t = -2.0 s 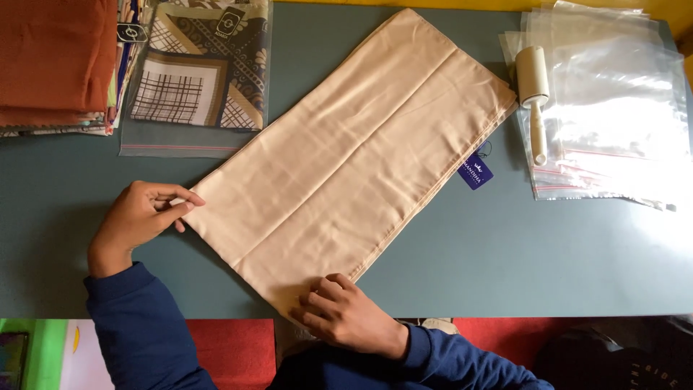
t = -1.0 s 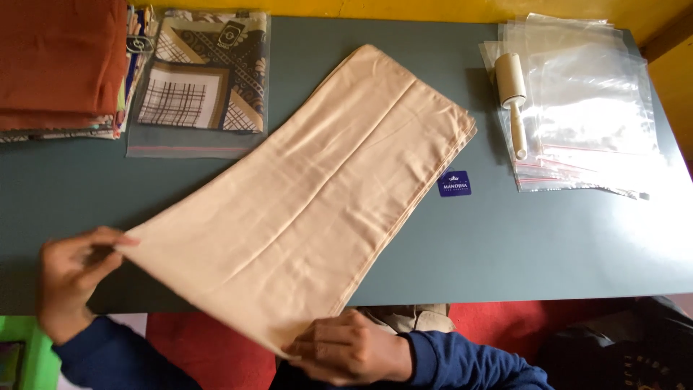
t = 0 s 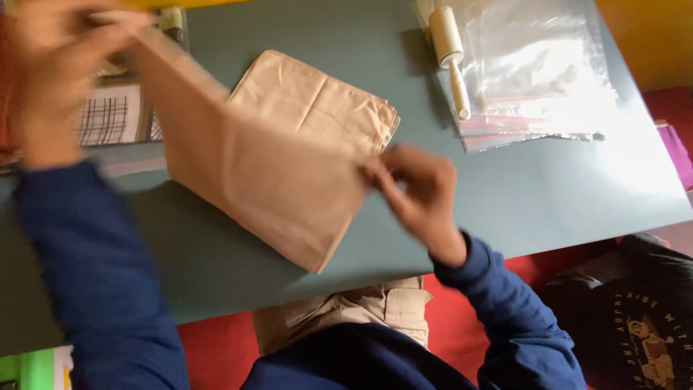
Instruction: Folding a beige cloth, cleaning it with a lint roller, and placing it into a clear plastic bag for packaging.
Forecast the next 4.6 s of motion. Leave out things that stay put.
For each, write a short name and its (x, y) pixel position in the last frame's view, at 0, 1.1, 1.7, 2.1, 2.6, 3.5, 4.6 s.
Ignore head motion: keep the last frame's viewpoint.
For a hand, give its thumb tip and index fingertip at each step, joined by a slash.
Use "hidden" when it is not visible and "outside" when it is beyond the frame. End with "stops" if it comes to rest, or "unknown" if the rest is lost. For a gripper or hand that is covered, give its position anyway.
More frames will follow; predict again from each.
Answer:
beige cloth: (276, 163) (306, 146) (303, 146) (303, 144) (294, 148) stops
left hand: (138, 24)/(129, 19) (275, 51)/(276, 54) (274, 52)/(272, 53) (268, 50)/(267, 52) (313, 92)/(298, 51) (281, 182)/(248, 130) (222, 142)/(211, 140)
right hand: (366, 164)/(365, 172) (396, 110)/(398, 113) (396, 107)/(395, 108) (394, 104)/(394, 102) (339, 148)/(352, 98) (333, 190)/(335, 107) (268, 49)/(266, 51)

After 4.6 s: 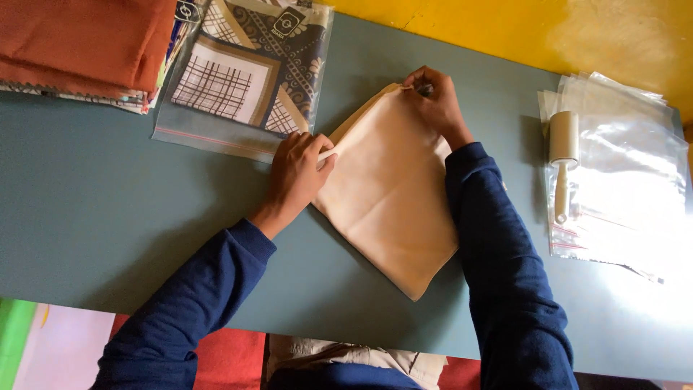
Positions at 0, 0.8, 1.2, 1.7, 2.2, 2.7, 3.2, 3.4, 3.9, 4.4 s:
beige cloth: (395, 190) (383, 181) (380, 177) (377, 175) (413, 218) (427, 250) (434, 246) (434, 246) (428, 242) (435, 246)
left hand: (333, 156)/(326, 152) (307, 148)/(316, 140) (306, 145)/(313, 140) (294, 151)/(303, 133) (342, 206)/(341, 180) (386, 258)/(401, 214) (379, 268)/(392, 205) (383, 271)/(398, 208) (387, 300)/(418, 236) (416, 308)/(433, 251)
right hand: (408, 86)/(405, 86) (400, 68)/(392, 67) (389, 71)/(382, 72) (386, 72)/(379, 69) (402, 160)/(409, 120) (419, 201)/(428, 150) (430, 194)/(440, 139) (518, 186)/(525, 141) (523, 244)/(530, 215) (560, 248)/(559, 229)

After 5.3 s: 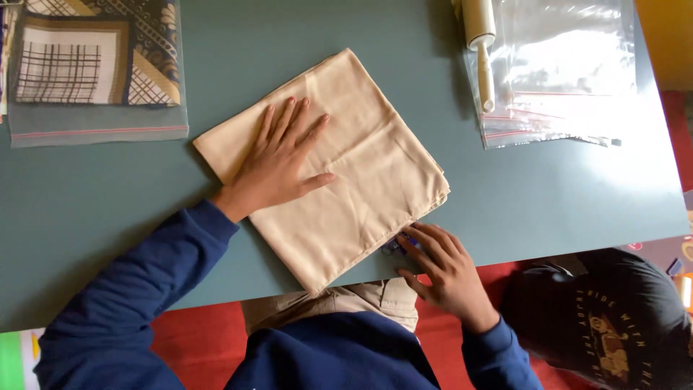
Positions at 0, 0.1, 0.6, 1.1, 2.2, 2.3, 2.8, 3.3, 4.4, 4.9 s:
white lint roller: (481, 39) (481, 39) (481, 39) (481, 39) (312, 140) (308, 139) (292, 174) (312, 232) (369, 235) (405, 178)
left hand: (335, 179)/(327, 117) (333, 177)/(326, 115) (334, 182)/(326, 115) (356, 271)/(382, 218) (245, 152)/(239, 120) (243, 150)/(239, 125) (244, 139)/(235, 116) (246, 139)/(236, 115) (298, 194)/(298, 166) (333, 274)/(354, 215)
right hand: (397, 268)/(400, 241) (400, 277)/(405, 246) (395, 306)/(400, 293) (469, 73)/(487, 49) (349, 136)/(338, 126) (345, 140)/(332, 128) (332, 161)/(320, 153) (341, 208)/(336, 208) (389, 198)/(383, 200) (424, 144)/(423, 153)

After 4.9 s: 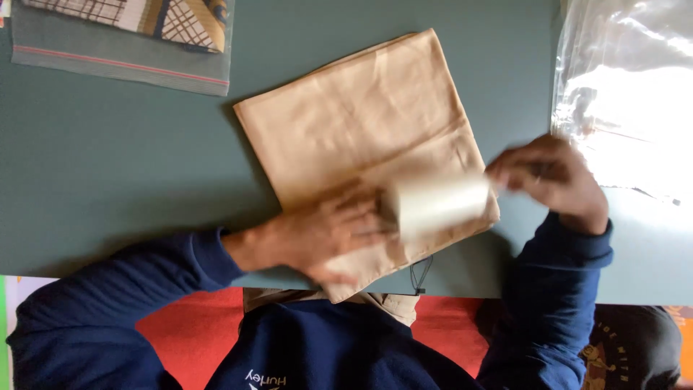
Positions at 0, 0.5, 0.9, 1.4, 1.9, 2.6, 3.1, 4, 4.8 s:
white lint roller: (455, 202) (446, 154) (446, 174) (514, 234) (494, 183) (522, 215) (435, 124) (425, 123) (453, 120)
left hand: (356, 285)/(392, 230) (374, 342)/(419, 254) (369, 353)/(429, 279) (386, 329)/(431, 260) (367, 346)/(419, 279) (360, 350)/(415, 286) (360, 207)/(369, 181) (349, 200)/(359, 169) (344, 172)/(349, 126)
right hand: (494, 178)/(486, 183) (493, 123)/(517, 153) (502, 133)/(516, 163) (535, 169)/(548, 186) (528, 138)/(540, 156) (546, 164)/(559, 179) (472, 139)/(485, 126) (467, 132)/(484, 115) (494, 117)/(520, 108)

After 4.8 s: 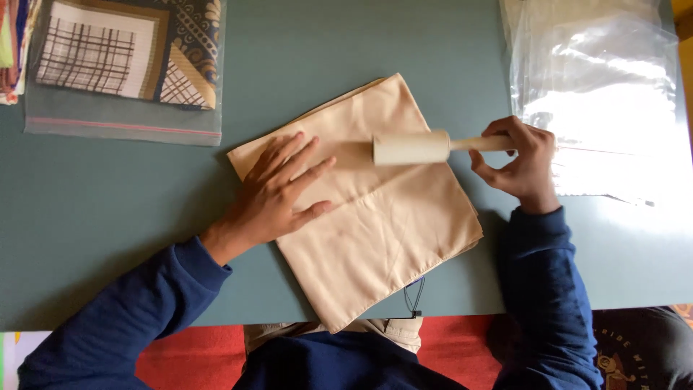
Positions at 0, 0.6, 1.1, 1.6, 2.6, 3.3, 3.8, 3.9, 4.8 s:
white lint roller: (430, 147) (445, 115) (452, 85) (453, 77) (492, 98) (506, 92) (501, 95) (503, 93) (469, 106)
left hand: (334, 203)/(335, 162) (329, 202)/(323, 145) (332, 208)/(315, 137) (331, 208)/(311, 138) (344, 209)/(328, 163) (409, 147)/(416, 120) (431, 204)/(444, 145) (442, 220)/(458, 159) (455, 213)/(456, 141)
right hand: (467, 142)/(488, 132) (485, 129)/(503, 124) (487, 111)/(505, 107) (485, 110)/(503, 106) (525, 121)/(541, 123) (544, 120)/(569, 121) (539, 118)/(567, 113) (541, 117)/(568, 113) (505, 127)/(531, 122)

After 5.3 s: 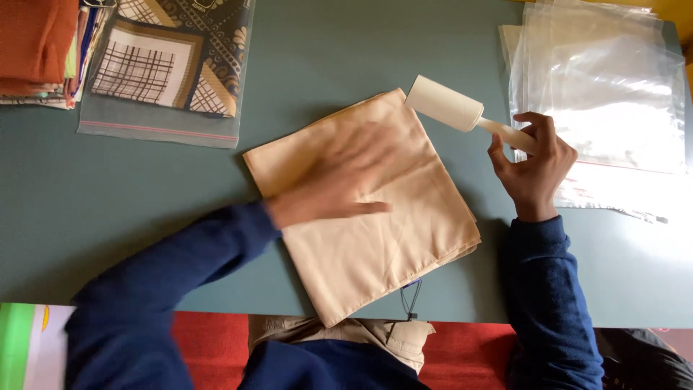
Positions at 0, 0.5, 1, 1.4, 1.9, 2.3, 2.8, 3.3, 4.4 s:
white lint roller: (462, 113) (349, 157) (308, 184) (291, 148) (292, 108) (338, 143) (327, 106) (364, 121) (404, 94)
left hand: (392, 209)/(402, 149) (269, 172)/(273, 149) (251, 160)/(251, 150) (221, 127)/(235, 118) (234, 155)/(233, 152) (258, 164)/(256, 161) stops
right hand: (496, 134)/(516, 124) (392, 151)/(396, 133) (344, 168)/(343, 150) (329, 139)/(328, 121) (333, 108)/(332, 93) (375, 129)/(372, 115) (362, 103)/(364, 90) (395, 117)/(401, 103) (438, 99)/(447, 91)

